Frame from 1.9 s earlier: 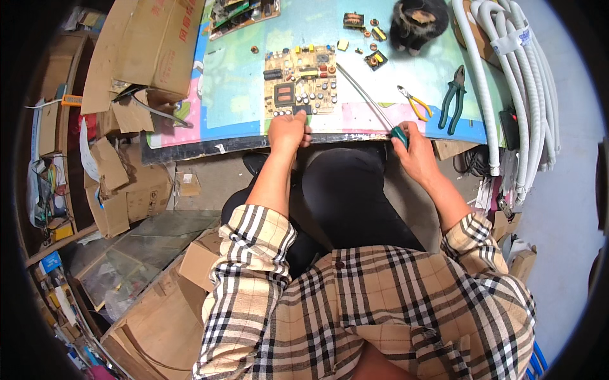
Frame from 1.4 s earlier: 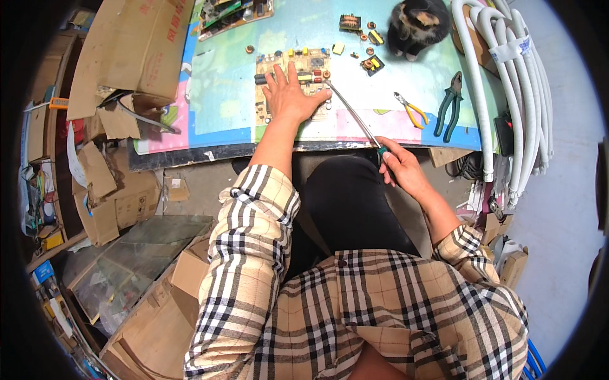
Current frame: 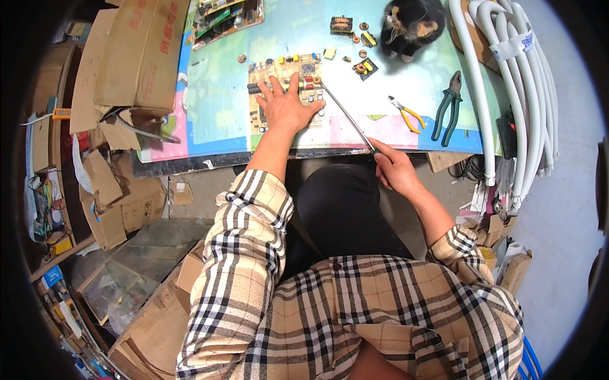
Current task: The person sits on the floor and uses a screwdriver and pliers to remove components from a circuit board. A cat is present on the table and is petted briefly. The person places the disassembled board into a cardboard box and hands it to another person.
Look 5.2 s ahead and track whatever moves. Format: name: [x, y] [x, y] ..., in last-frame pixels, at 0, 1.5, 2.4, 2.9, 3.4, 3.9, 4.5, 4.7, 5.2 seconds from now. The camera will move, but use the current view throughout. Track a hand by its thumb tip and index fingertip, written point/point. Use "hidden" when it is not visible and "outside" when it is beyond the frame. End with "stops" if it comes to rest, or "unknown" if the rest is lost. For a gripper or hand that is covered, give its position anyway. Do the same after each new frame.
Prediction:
long green-handled screwdriver: [357, 128] [351, 118] [361, 95] [344, 122] stops
yellow-handled cutting pliers: [405, 113] [405, 113] [405, 113] [405, 110] [367, 84] [350, 79] [345, 77] stops
right hand: [377, 154]/[368, 139] [374, 139]/[367, 127] [378, 133]/[379, 111] [410, 117]/[421, 110] [369, 92]/[380, 92] [365, 89]/[369, 91] [359, 85]/[365, 84] [358, 85]/[364, 86] [354, 87]/[360, 86]

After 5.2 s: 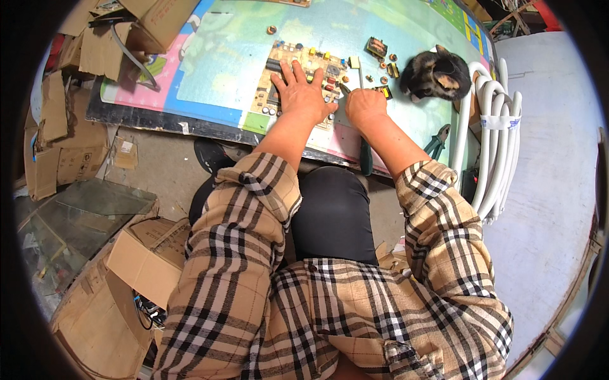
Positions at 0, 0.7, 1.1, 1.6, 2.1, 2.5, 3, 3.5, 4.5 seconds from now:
beige circuit board: hidden [299, 84] [299, 83] [298, 83] [298, 83] [299, 83] [299, 83] [296, 83] [313, 91]
yellow-handled cutting pliers: [346, 91] [343, 91] [344, 92] [342, 98] [363, 92] [371, 91] [374, 92] [397, 118] [399, 124]
small copper coil: [344, 80] [344, 80] [347, 84] [349, 87] [366, 79] [371, 81] stops
right hand: [350, 102]/[354, 104] [340, 102]/[349, 102] [337, 94]/[339, 108] [338, 95]/[337, 108] [360, 90]/[357, 102] [359, 91]/[356, 104] [366, 97]/[366, 111] [391, 122]/[402, 121] [376, 166]/[380, 161]

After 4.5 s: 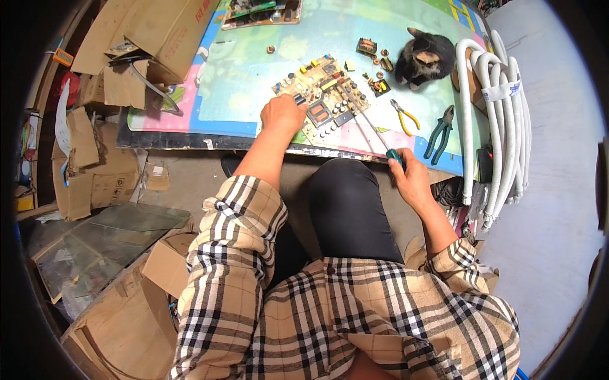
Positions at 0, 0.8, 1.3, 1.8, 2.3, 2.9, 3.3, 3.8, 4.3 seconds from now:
long green-handled screwdriver: [377, 133] [363, 126] [357, 134] [363, 145] [358, 127] [370, 124] [375, 108] [377, 99] [368, 119]
left hand: [310, 110]/[289, 108] [313, 87]/[293, 76] [307, 94]/[289, 80] stops
right hand: [392, 162]/[397, 156] [388, 158]/[381, 146] [379, 169]/[374, 153] [380, 167]/[371, 155] [384, 163]/[377, 140] [394, 160]/[388, 142] [408, 136]/[397, 118] [417, 121]/[400, 103] [393, 144]/[385, 133]

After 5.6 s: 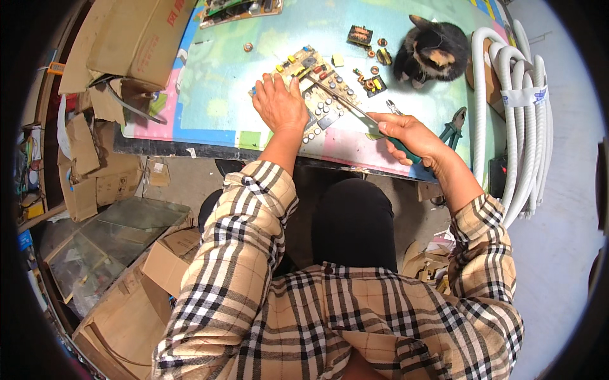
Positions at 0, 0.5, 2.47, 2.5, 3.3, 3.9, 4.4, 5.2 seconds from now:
beige circuit board: [305, 93] [304, 93] [313, 93] [315, 92] [309, 96] [309, 95] [309, 94] [320, 94]
long green-handled screwdriver: [364, 116] [350, 110] [335, 75] [340, 76] [340, 119] [343, 118] [341, 112] [334, 67]
narrow yellow and black transformer: [303, 73] [303, 73] [303, 73] [303, 73] [315, 71] [315, 69] [305, 67] [289, 58]
left hand: [295, 80]/[276, 73] [292, 80]/[277, 75] [297, 78]/[286, 72] [297, 78]/[286, 71] [297, 68]/[288, 67] [300, 65]/[292, 66] [296, 74]/[288, 65] [289, 60]/[284, 58]
right hand: [381, 127]/[369, 118] [376, 141]/[365, 115] [368, 91]/[359, 83] [370, 91]/[360, 82] [361, 149]/[352, 130] [362, 140]/[355, 121] [361, 134]/[350, 117] [369, 75]/[356, 65]

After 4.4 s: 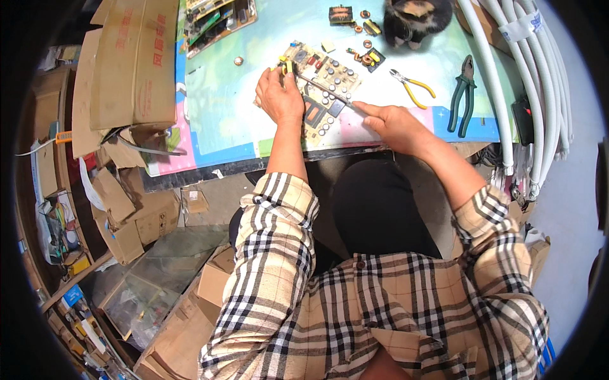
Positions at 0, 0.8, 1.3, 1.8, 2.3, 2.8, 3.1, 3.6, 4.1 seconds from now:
beige circuit board: [311, 91] [323, 87] [296, 87] [296, 87] [299, 88] [301, 82] [303, 80] [306, 82] [304, 86]
long green-handled screwdriver: [343, 101] [318, 59] [403, 119] [370, 127] [365, 140] [368, 129] [365, 128] [384, 126] [378, 129]
narrow yellow and black transformer: [288, 68] [277, 62] [331, 55] [350, 37] stops
left hand: [291, 75]/[281, 70] [280, 65]/[275, 64] [331, 55]/[331, 59] [248, 91]/[250, 94] [290, 120]/[267, 102] [309, 122]/[273, 86] [307, 120]/[275, 86] [285, 96]/[274, 92] [280, 105]/[271, 91]
right hand: [369, 117]/[353, 102] [354, 55]/[339, 50] [421, 160]/[416, 150] [396, 161]/[398, 154] [391, 167]/[386, 150] [403, 148]/[390, 132] [402, 144]/[389, 133] [419, 161]/[410, 143] [405, 161]/[398, 146]

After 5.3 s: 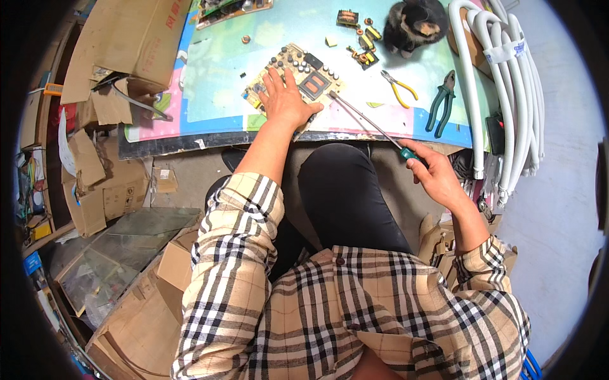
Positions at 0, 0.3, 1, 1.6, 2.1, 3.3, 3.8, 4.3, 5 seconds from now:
long green-handled screwdriver: [381, 132] [373, 135] [370, 117] [355, 131] [356, 134] [378, 134] [384, 114] [376, 92] [364, 127]
left hand: [319, 107]/[284, 69] [319, 105]/[287, 71] [315, 103]/[299, 75] [314, 104]/[297, 76] [285, 85]/[269, 70] [287, 87]/[270, 71] [288, 78]/[268, 69] [287, 83]/[267, 71] [285, 86]/[268, 71]
right hand: [411, 161]/[402, 142] [403, 162]/[393, 147] [402, 136]/[393, 126] [378, 167]/[374, 145] [375, 157]/[382, 168] [402, 165]/[412, 167] [412, 131]/[424, 149] [397, 94]/[422, 113] [385, 150]/[394, 157]

